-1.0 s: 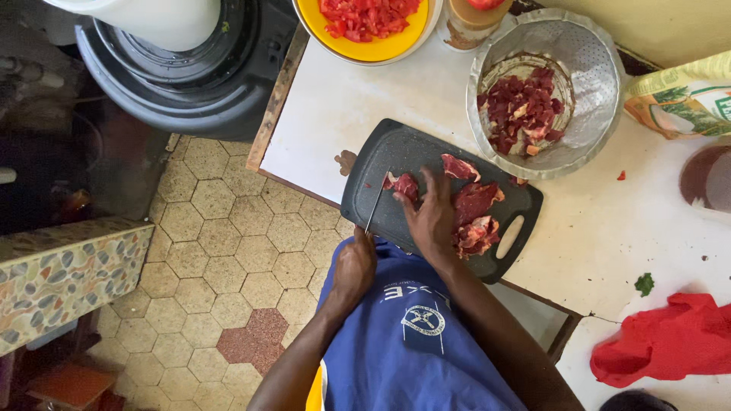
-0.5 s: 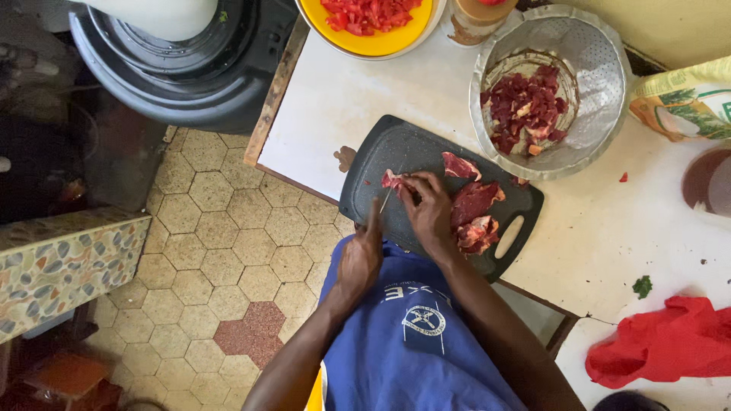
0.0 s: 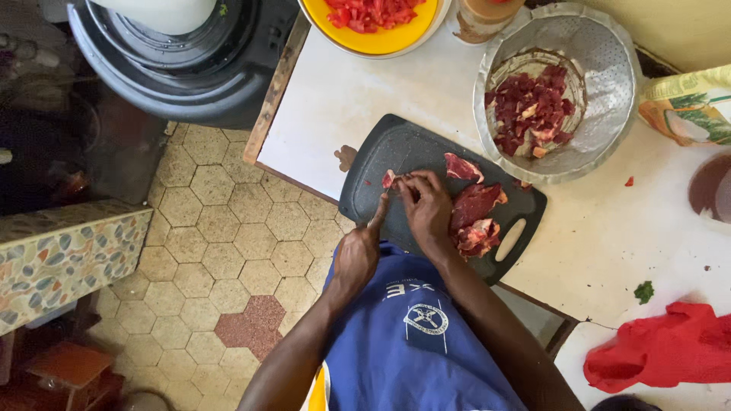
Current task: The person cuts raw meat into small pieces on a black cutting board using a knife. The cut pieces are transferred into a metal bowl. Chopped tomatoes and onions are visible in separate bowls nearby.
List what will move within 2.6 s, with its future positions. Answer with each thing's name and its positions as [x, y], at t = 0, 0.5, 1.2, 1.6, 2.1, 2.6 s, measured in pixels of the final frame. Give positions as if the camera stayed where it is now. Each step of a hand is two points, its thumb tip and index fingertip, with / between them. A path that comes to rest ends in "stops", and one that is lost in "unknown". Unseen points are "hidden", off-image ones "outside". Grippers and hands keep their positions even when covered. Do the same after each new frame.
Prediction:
kitchen knife: [385, 198] [390, 189] [367, 185] [349, 174] [349, 168] [380, 187]
chunk of raw red meat: [402, 183] [404, 180] [412, 185] [417, 188] [417, 188] [409, 186]
small bit of raw meat: [388, 179] [393, 169] [376, 158] [450, 145] [545, 128] hidden
left hand: [372, 235]/[386, 199] [375, 238]/[388, 200] [364, 224]/[365, 192] [351, 222]/[345, 188] [350, 215]/[343, 182] [375, 228]/[373, 202]
right hand: [397, 184]/[403, 184] [399, 186]/[400, 187] [385, 177]/[396, 157] [364, 192]/[365, 186] [553, 123]/[558, 118] [406, 192]/[403, 179]

